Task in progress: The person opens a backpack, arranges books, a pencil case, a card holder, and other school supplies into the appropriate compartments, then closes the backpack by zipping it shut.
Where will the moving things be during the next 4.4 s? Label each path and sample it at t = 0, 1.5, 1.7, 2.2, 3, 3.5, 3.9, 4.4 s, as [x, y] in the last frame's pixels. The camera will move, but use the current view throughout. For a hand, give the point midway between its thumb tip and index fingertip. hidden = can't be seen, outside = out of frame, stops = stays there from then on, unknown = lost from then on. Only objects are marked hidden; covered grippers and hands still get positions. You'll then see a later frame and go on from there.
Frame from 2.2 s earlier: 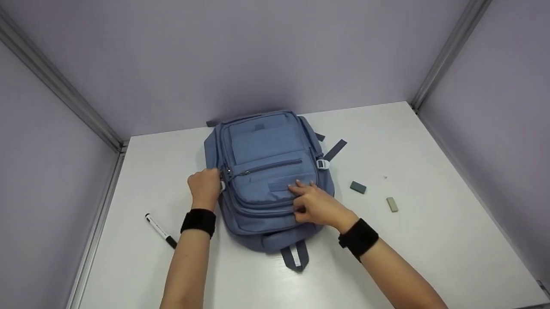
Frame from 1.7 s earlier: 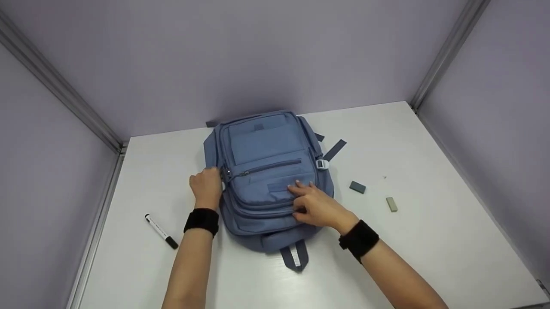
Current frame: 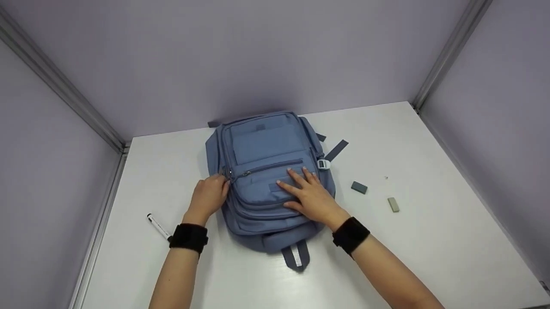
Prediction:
left hand: [228, 183] [270, 208] [268, 206] [276, 209] [267, 197] stops
right hand: [282, 192] [280, 190] [276, 196] [271, 207] [279, 205] [300, 198] [314, 194] [322, 183]

